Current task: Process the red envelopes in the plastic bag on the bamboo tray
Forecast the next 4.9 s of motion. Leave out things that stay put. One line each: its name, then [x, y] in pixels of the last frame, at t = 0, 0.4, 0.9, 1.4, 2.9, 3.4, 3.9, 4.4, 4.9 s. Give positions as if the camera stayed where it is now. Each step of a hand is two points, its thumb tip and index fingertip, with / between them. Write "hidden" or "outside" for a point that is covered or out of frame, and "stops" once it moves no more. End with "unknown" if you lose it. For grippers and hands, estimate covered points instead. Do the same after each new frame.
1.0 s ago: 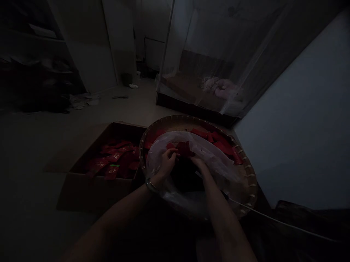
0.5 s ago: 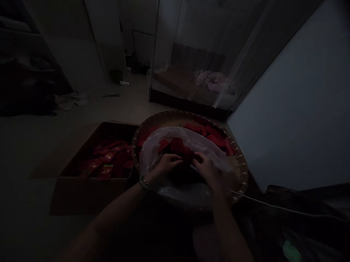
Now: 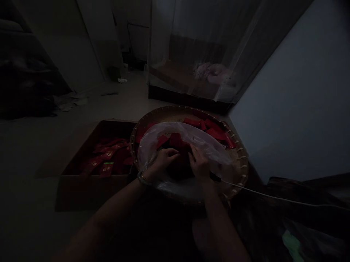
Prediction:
red foil packet: [183, 156] [184, 157] [184, 157] [183, 156] [184, 154] [180, 154] [178, 151] stops
left hand: [179, 155]/[180, 154] [180, 156]/[181, 155] [180, 156]/[181, 155] [180, 156]/[181, 155] [183, 163]/[188, 151] [175, 159]/[179, 149] [175, 156]/[176, 145] stops
right hand: [190, 153]/[189, 144] [192, 153]/[190, 146] [192, 153]/[190, 151] [189, 154]/[190, 155] [188, 154]/[181, 154] [192, 160]/[188, 167] [184, 180]/[184, 162] [178, 176]/[173, 164] [182, 170]/[181, 162]

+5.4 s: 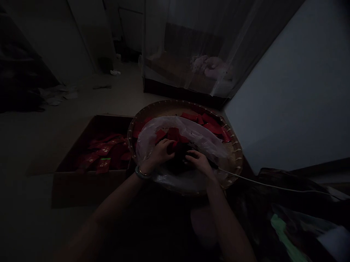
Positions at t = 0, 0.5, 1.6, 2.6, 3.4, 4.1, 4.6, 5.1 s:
red foil packet: [177, 148] [178, 150] [177, 150] [178, 153] [180, 151] [175, 160] [177, 155] [178, 152]
left hand: [174, 153]/[176, 142] [176, 156]/[179, 146] [175, 157]/[178, 148] [178, 160]/[179, 153] [177, 164]/[178, 157] [178, 152]/[176, 155] [179, 163]/[180, 157] [178, 161]/[179, 154]
right hand: [186, 156]/[187, 153] [185, 151]/[182, 149] [183, 152]/[179, 146] [183, 150]/[182, 144] [186, 146]/[187, 150] [183, 150]/[184, 153] [181, 151]/[182, 158] [195, 160]/[196, 146]

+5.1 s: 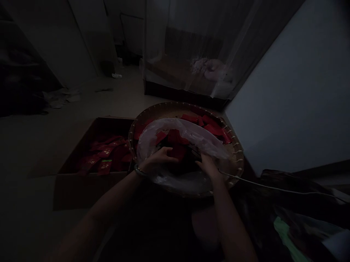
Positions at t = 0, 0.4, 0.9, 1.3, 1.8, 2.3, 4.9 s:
red foil packet: [178, 153] [178, 153] [186, 162] [186, 163] [186, 163] [185, 163] hidden
black corded heat sealer: [202, 159] [205, 159] [204, 162] [204, 162] [203, 161] [203, 161] [205, 168]
left hand: [179, 162]/[179, 155] [179, 163]/[179, 159] [186, 172]/[186, 169] [183, 174]/[182, 172] [184, 174]/[184, 172] [184, 174]/[183, 171] [165, 139]/[165, 135]
right hand: [196, 161]/[196, 148] [199, 159]/[197, 153] [194, 159]/[192, 153] stops

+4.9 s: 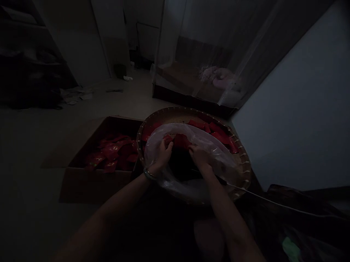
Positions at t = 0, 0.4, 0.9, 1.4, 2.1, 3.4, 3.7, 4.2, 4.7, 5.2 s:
red foil packet: [181, 142] [188, 159] [188, 159] [187, 157] [190, 160] [183, 150] [183, 150] [183, 152] [185, 155] [186, 156]
left hand: [173, 143]/[173, 138] [187, 162]/[188, 159] [186, 161]/[186, 159] [184, 156]/[185, 153] [187, 154]/[187, 154] [181, 155]/[182, 146] [181, 155]/[182, 145] [182, 158]/[183, 147] [182, 161]/[184, 151] [182, 162]/[185, 153]

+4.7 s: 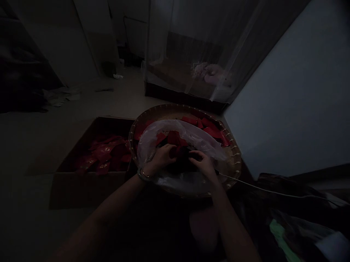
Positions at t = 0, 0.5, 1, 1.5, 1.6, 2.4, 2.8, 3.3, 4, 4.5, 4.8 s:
red foil packet: [178, 151] [179, 153] [179, 152] [179, 153] [179, 154] [179, 152] [183, 152] [182, 154] [180, 159] [183, 158] [184, 158]
left hand: [175, 158]/[177, 147] [175, 158]/[178, 150] [175, 159]/[178, 151] [176, 160]/[178, 151] [176, 160]/[178, 152] [177, 160]/[177, 149] [179, 162]/[182, 156] [181, 164]/[183, 160] [181, 169]/[182, 161] [180, 171]/[183, 164] [179, 172]/[183, 165]
right hand: [190, 158]/[189, 153] [185, 153]/[182, 148] [185, 154]/[182, 149] [187, 155]/[183, 149] [185, 155]/[180, 152] [182, 155]/[182, 144] [189, 153]/[188, 150] [184, 154]/[183, 158] [184, 151]/[187, 159] [190, 147]/[188, 153] [191, 147]/[191, 152]

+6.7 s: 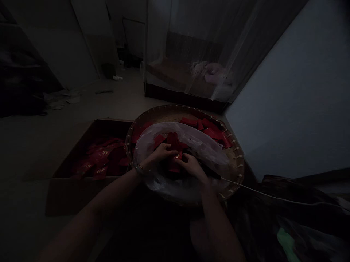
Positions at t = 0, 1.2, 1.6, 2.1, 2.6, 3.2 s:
left hand: [179, 153]/[177, 153] [180, 156]/[174, 160] [180, 157]/[177, 160] [177, 168]/[179, 165] [176, 168]/[178, 164] [177, 172]/[181, 170]
right hand: [175, 160]/[176, 157] [181, 155]/[183, 156] [182, 155]/[183, 156] [189, 150]/[186, 153] [195, 170]/[191, 161] [192, 164]/[191, 154]

